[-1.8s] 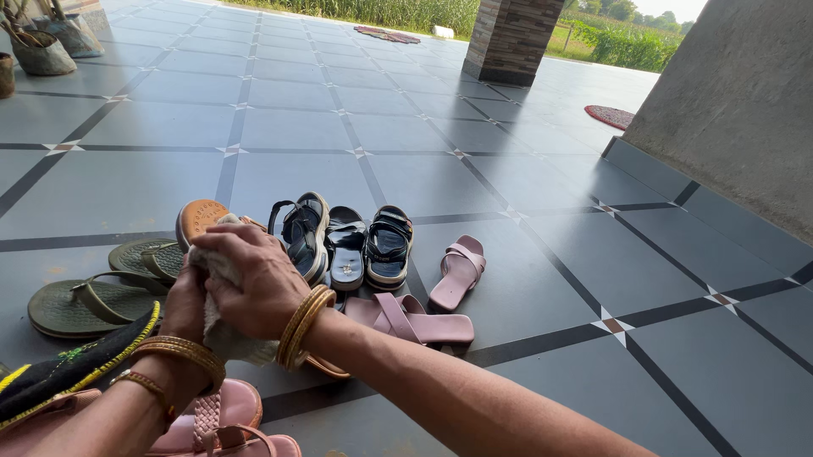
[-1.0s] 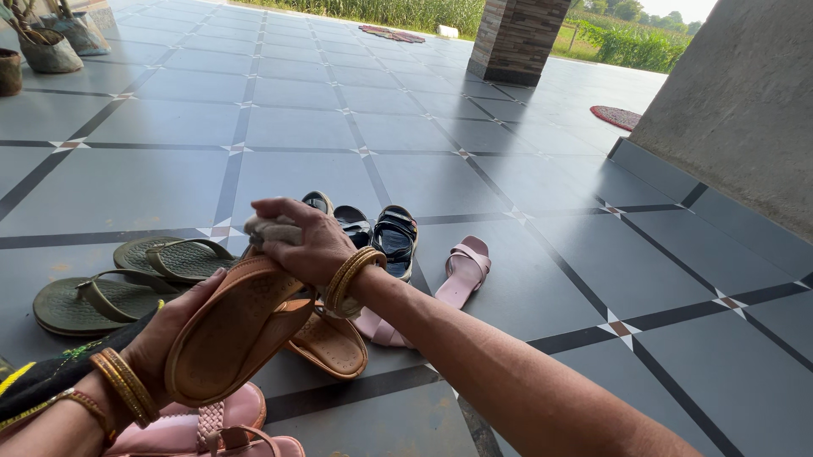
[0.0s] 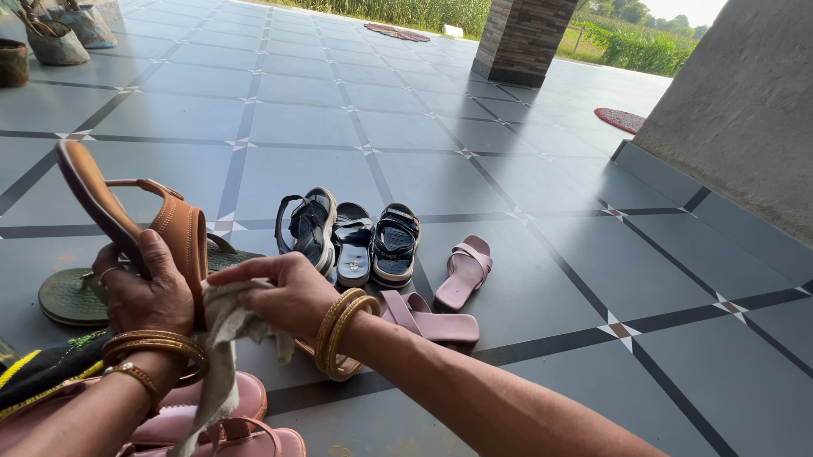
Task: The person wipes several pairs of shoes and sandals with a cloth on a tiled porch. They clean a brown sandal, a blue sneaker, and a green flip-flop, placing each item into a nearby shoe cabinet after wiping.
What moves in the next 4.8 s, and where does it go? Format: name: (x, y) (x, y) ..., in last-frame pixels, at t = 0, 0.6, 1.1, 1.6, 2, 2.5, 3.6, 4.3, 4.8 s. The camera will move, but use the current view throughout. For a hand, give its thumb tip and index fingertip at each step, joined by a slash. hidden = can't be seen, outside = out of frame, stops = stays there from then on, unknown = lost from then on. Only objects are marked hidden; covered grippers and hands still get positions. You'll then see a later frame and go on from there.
brown thong sandal: (150, 235) (156, 261) (182, 233) (211, 218) (210, 277) (120, 285) outside outside hidden
off-white wiping cloth: (229, 336) (214, 308) (224, 322) (267, 340) (264, 357) (259, 388) outside outside outside
left hand: (151, 235)/(123, 250) (110, 261)/(162, 256) (143, 239)/(196, 241) (219, 255)/(151, 228) (170, 259)/(205, 262) (43, 292)/(108, 275) outside outside unknown
right hand: (244, 295)/(218, 273) (237, 286)/(202, 253) (231, 265)/(193, 246) (258, 281)/(241, 268) (245, 309)/(216, 289) (212, 298)/(220, 323) outside outside outside

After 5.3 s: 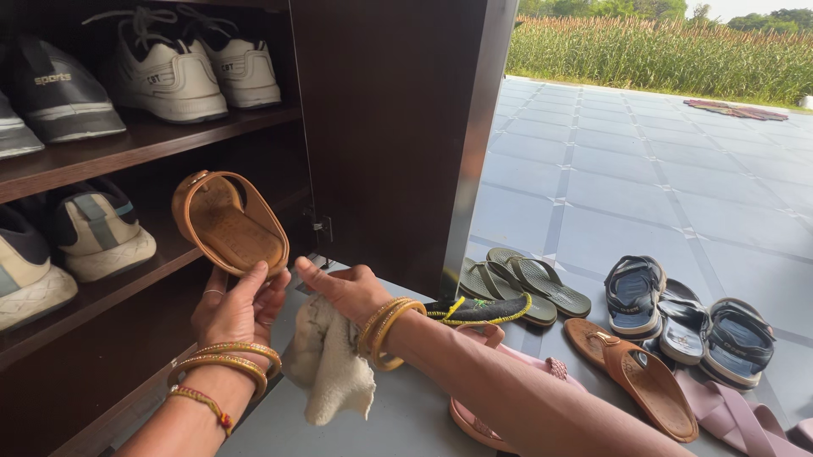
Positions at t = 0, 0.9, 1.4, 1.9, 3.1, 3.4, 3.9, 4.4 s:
brown thong sandal: (231, 225) (189, 207) (179, 203) (172, 199) (155, 195) (157, 197) (157, 197) hidden
off-white wiping cloth: (328, 359) (295, 337) (273, 324) (244, 298) (244, 302) (252, 300) (352, 340) (499, 352)
left hand: (264, 264)/(243, 249) (221, 235)/(195, 228) (198, 233)/(177, 226) (193, 233)/(170, 238) (186, 225)/(185, 237) (205, 235)/(191, 204) (323, 290)/(327, 274) (484, 306)/(482, 294)
right hand: (298, 263)/(311, 293) (270, 248)/(276, 275) (253, 241)/(261, 268) (226, 226)/(244, 244) (231, 233)/(243, 255) (238, 231)/(248, 253) (331, 281)/(340, 292) (481, 289)/(483, 298)

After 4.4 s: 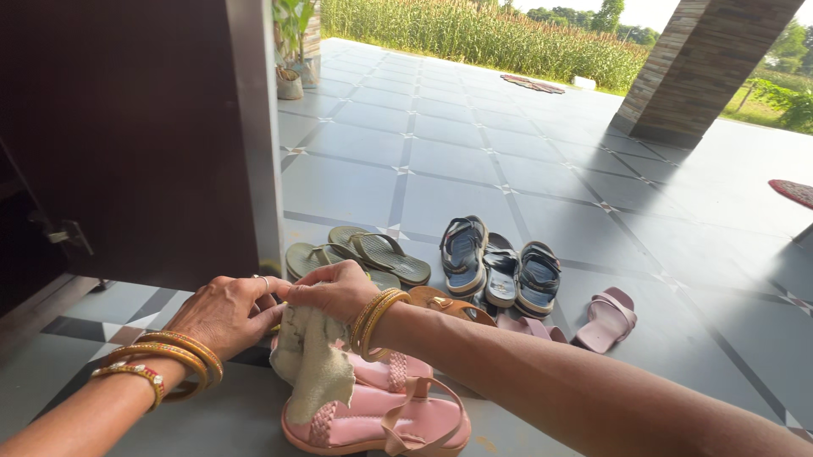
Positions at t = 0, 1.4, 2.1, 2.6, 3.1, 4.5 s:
brown thong sandal: (451, 307) (457, 316) (476, 241) (457, 271) (432, 269) (461, 302)
off-white wiping cloth: (313, 358) (476, 390) (456, 299) (437, 273) (433, 240) (420, 259)
left hand: (292, 310)/(293, 294) (451, 325)/(445, 322) (466, 282)/(447, 258) (440, 272)/(419, 256) (438, 262)/(422, 246) (401, 259)/(403, 238)
right hand: (282, 292)/(294, 298) (459, 337)/(460, 336) (491, 249)/(478, 254) (492, 250)/(480, 261) (452, 262)/(450, 261) (465, 320)/(468, 309)

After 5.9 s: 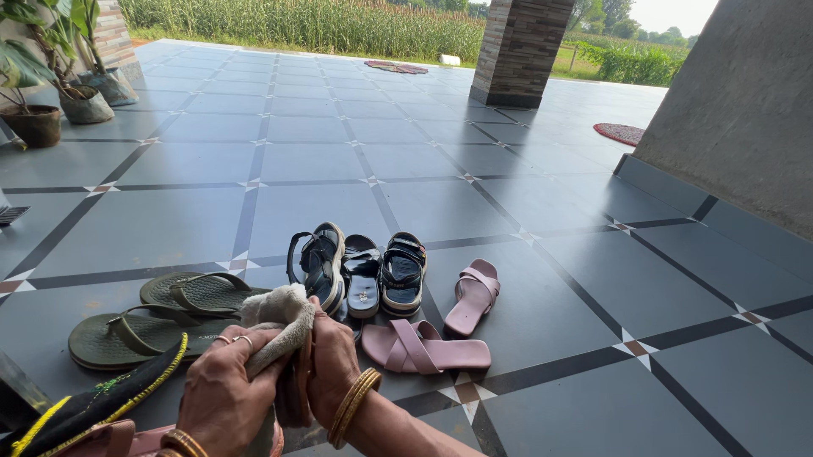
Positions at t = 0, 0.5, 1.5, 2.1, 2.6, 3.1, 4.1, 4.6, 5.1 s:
brown thong sandal: (297, 368) (298, 368) (298, 350) (290, 359) (228, 335) (257, 340) (271, 354) (273, 364) (255, 359)
off-white wiping cloth: (280, 324) (291, 312) (291, 316) (290, 326) (145, 332) (167, 349) (188, 363) (239, 334) (221, 325)
left hand: (284, 354)/(276, 334) (258, 369)/(286, 331) (289, 333)/(278, 317) (272, 365)/(265, 327) (174, 314)/(178, 314) (165, 320)/(182, 323) (160, 340)/(166, 317) (251, 333)/(264, 310) (204, 325)/(214, 303)
right hand: (316, 297)/(281, 311) (351, 277)/(277, 294) (342, 264)/(272, 292) (318, 274)/(265, 303) (223, 407)/(227, 374) (284, 331)/(266, 334) (249, 367)/(250, 363) (259, 387)/(263, 384) (250, 362)/(242, 348)

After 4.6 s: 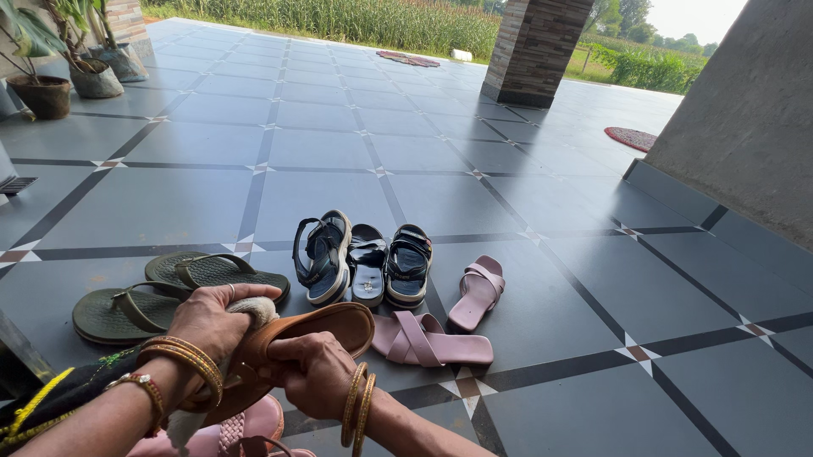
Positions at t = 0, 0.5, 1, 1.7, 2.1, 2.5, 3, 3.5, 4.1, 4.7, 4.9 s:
brown thong sandal: (282, 349) (264, 344) (273, 354) (271, 387) (262, 395) (266, 338) (303, 299) (267, 284) (245, 286) (243, 323) (252, 313)
off-white wiping cloth: (248, 317) (230, 308) (238, 317) (246, 340) (275, 323) (202, 325) (291, 378) (295, 337) (283, 330) (338, 330) (311, 308)
left hand: (260, 317)/(273, 295) (213, 307)/(223, 286) (223, 318)/(223, 322) (241, 338)/(239, 330) (269, 298)/(280, 290) (195, 337)/(203, 331) (256, 318)/(264, 338) (260, 276)/(296, 288) (222, 292)/(266, 308) (169, 273)/(255, 282) (193, 266)/(275, 276)
right hand: (267, 372)/(271, 369) (260, 346)/(251, 332) (292, 336)/(285, 331) (256, 367)/(244, 362) (233, 426)/(216, 414) (306, 293)/(289, 294) (342, 267)/(323, 272) (310, 295)/(295, 290) (322, 275)/(294, 281) (362, 278)/(381, 273) (289, 353)/(294, 318)

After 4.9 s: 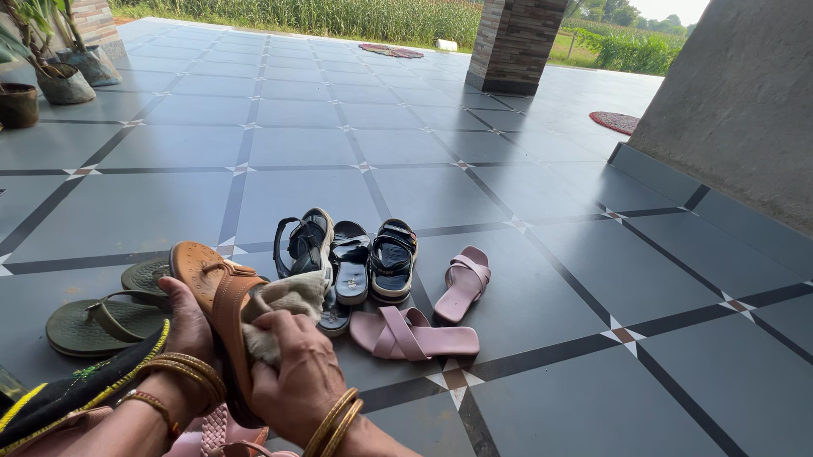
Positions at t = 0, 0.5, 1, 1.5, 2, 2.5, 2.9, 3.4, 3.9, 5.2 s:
brown thong sandal: (226, 317) (234, 307) (203, 282) (250, 290) (239, 277) (196, 257) (223, 282) (229, 281) (224, 276) (223, 310)
off-white wiping cloth: (285, 308) (294, 291) (253, 326) (263, 312) (277, 359) (291, 350) (285, 338) (251, 324) (208, 314) (335, 304)
left hand: (158, 273)/(250, 278) (172, 256)/(257, 266) (142, 235)/(231, 248) (194, 225)/(276, 243) (188, 209)/(269, 232) (131, 205)/(161, 254) (144, 250)/(221, 269) (151, 243)/(224, 269) (166, 244)/(233, 270) (199, 261)/(241, 278)
right hand: (262, 356)/(267, 320) (241, 299)/(233, 275) (248, 349)/(230, 318) (248, 282)/(234, 247) (251, 284)/(238, 246) (296, 368)/(275, 322) (292, 372)/(274, 351) (255, 379)/(231, 366) (225, 381)/(200, 365) (360, 278)/(353, 251)

